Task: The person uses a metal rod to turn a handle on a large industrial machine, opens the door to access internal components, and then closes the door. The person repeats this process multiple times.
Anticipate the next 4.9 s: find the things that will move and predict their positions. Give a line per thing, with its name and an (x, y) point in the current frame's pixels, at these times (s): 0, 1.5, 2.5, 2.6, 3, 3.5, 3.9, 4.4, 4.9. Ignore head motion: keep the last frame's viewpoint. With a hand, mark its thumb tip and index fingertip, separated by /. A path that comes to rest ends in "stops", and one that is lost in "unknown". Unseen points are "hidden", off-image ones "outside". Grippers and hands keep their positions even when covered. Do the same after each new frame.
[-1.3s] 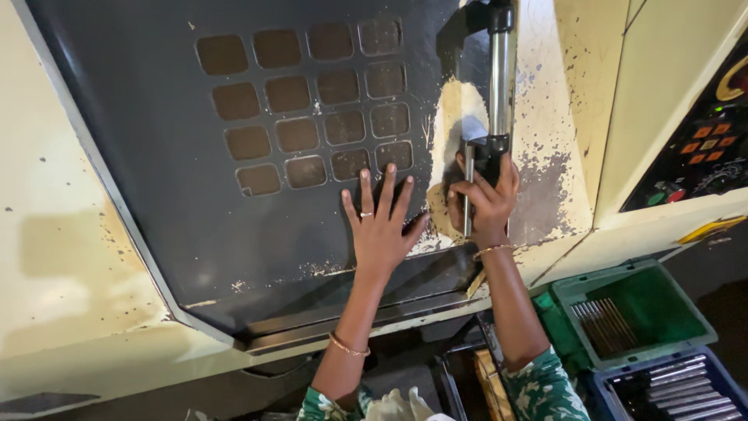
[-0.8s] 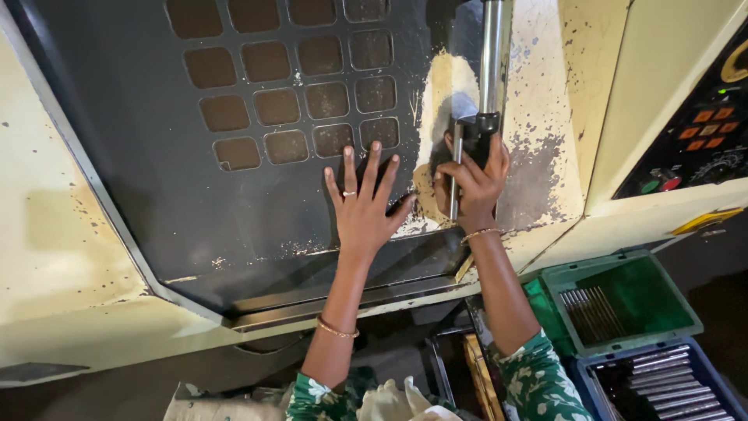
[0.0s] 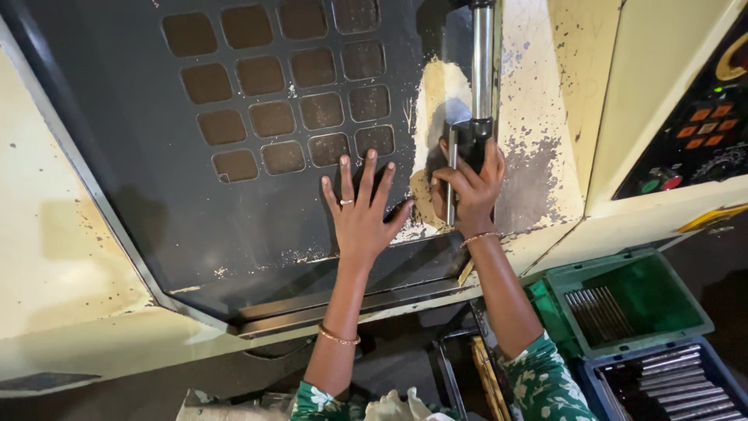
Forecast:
dark gray sliding machine door with handle: (286, 138) (286, 138) (294, 140) (294, 138) (255, 149) (219, 173) (191, 170) (176, 157) (170, 156)
shiny steel rod: (451, 177) (456, 178) (456, 221) (454, 231) (420, 237) (337, 262) (343, 208) (306, 126) (300, 135)
left hand: (410, 200)/(391, 163) (414, 201)/(395, 164) (516, 100)/(499, 96) (514, 102)/(497, 96) (464, 110)/(451, 101) (305, 134)/(290, 119) (199, 160)/(180, 150) (189, 187)/(153, 178) (187, 185)/(151, 179)
right hand: (440, 178)/(441, 175) (443, 175)/(445, 175) (446, 205)/(459, 177) (442, 214)/(456, 185) (416, 219)/(414, 213) (326, 254)/(323, 242) (326, 211)/(324, 204) (291, 129)/(296, 122) (289, 141)/(297, 115)

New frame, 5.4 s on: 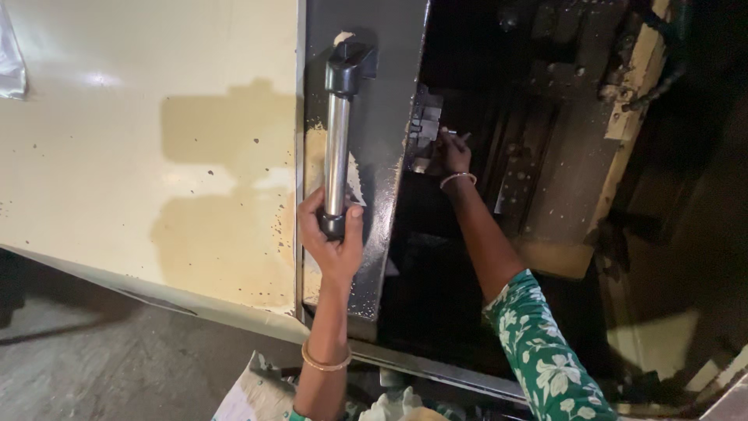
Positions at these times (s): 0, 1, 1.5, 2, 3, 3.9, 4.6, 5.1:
dark gray sliding machine door with handle: (354, 170) (345, 167) (337, 168) (324, 169) (323, 164) (327, 161) (326, 150) (332, 145)
shiny steel rod: (464, 139) (482, 127) (449, 126) (450, 133) (441, 131) (444, 132) (444, 132) hidden
shiny steel rod: (450, 132) (466, 136) (463, 138) (465, 146) (436, 163) (457, 134) (431, 319) (586, 416)
left hand: (358, 207)/(328, 188) (352, 208)/(323, 193) (346, 208)/(316, 194) (334, 205)/(307, 197) (328, 212)/(300, 203) (332, 210)/(303, 200) (339, 204)/(313, 196) (368, 198)/(348, 199)
right hand: (443, 114)/(436, 123) (479, 116)/(473, 115) (453, 121)/(446, 119) (447, 139)/(463, 125) (423, 172)/(451, 135) (436, 127)/(440, 125) (444, 331)/(432, 321) (574, 420)/(580, 405)

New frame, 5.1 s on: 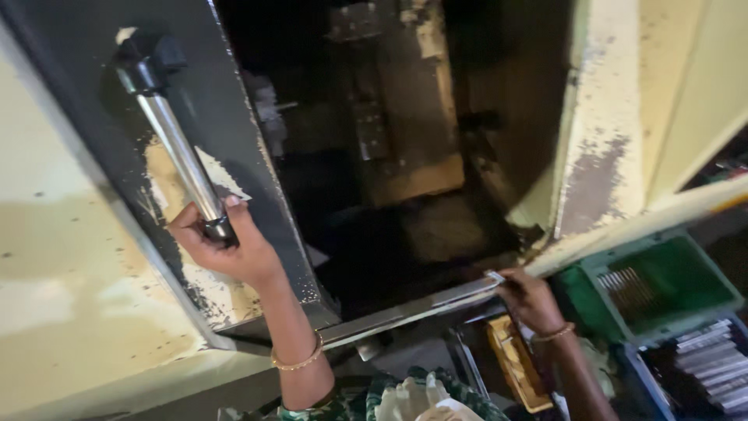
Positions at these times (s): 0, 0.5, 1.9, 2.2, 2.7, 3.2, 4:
dark gray sliding machine door with handle: (175, 164) (228, 179) (336, 163) (343, 164) stops
shiny steel rod: (499, 280) (667, 229) (534, 314) (515, 308) (516, 301) (509, 310) (482, 332)
small dark metal gauge: hidden hidden hidden (518, 320) (512, 313) (486, 324) (466, 323)
left hand: (230, 195)/(211, 205) (355, 170)/(325, 166) (546, 154)/(509, 115) (545, 167)/(514, 121) (484, 281)/(485, 279) (462, 309)/(473, 314) (449, 299)/(460, 319)
right hand: (498, 289)/(496, 276) (655, 234)/(668, 220) (520, 324)/(536, 315) (509, 324)/(517, 303) (502, 323)/(508, 286) (504, 324)/(511, 303) (496, 333)/(483, 325)

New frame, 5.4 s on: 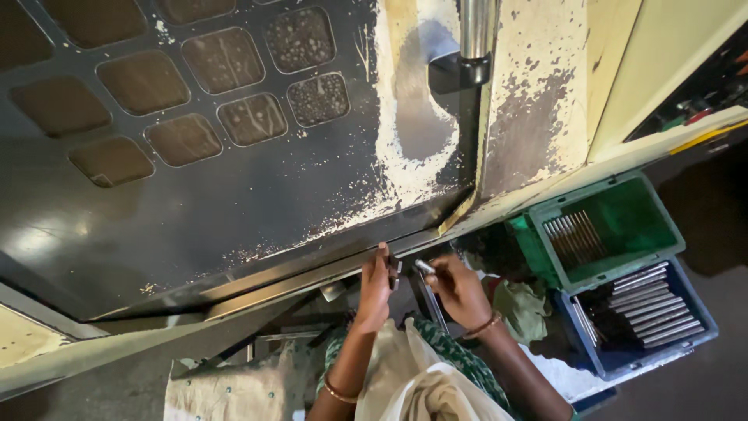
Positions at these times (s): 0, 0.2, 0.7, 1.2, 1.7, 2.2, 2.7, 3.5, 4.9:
shiny steel rod: (427, 269) (419, 282) (418, 286) (411, 285) (419, 295) (426, 264) (571, 234) (590, 224) hidden
small dark metal gauge: (393, 271) (400, 274) (407, 278) (404, 278) (408, 288) (388, 280) (348, 302) (370, 306) hidden
left hand: (381, 248)/(389, 262) (388, 248)/(397, 266) (396, 252)/(407, 269) (395, 254)/(403, 272) (400, 258)/(408, 279) (379, 257)/(389, 272) (335, 278)/(347, 290) (354, 292)/(367, 299) (508, 285)/(510, 274)
right hand: (429, 277)/(434, 268) (430, 285)/(425, 276) (437, 289)/(426, 283) (422, 283)/(417, 284) (403, 310)/(420, 295) (423, 275)/(434, 262) (566, 232)/(572, 229) (584, 216)/(596, 220) (567, 309)/(577, 306)

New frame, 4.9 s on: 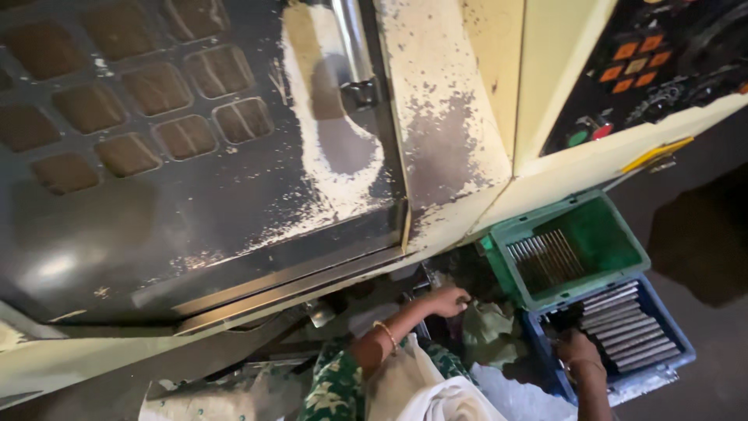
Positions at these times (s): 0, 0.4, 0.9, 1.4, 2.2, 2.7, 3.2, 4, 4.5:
shiny steel rod: hidden hidden hidden hidden (592, 243) (443, 83) (425, 91) stops
left hand: (481, 306)/(484, 296) (437, 228)/(448, 211) (404, 116)/(363, 57) (411, 111)/(374, 67) (408, 110)/(381, 69) (399, 105)/(377, 68) (392, 105)/(370, 69) (376, 110)/(366, 69) (369, 113)/(363, 68)
right hand: (545, 332)/(557, 329) (548, 326)/(560, 327) (554, 314)/(568, 314) (568, 313)/(583, 314) (580, 247)/(595, 240) (418, 86)/(429, 62) (401, 93)/(413, 72) (402, 93)/(410, 80) (402, 99)/(405, 81)

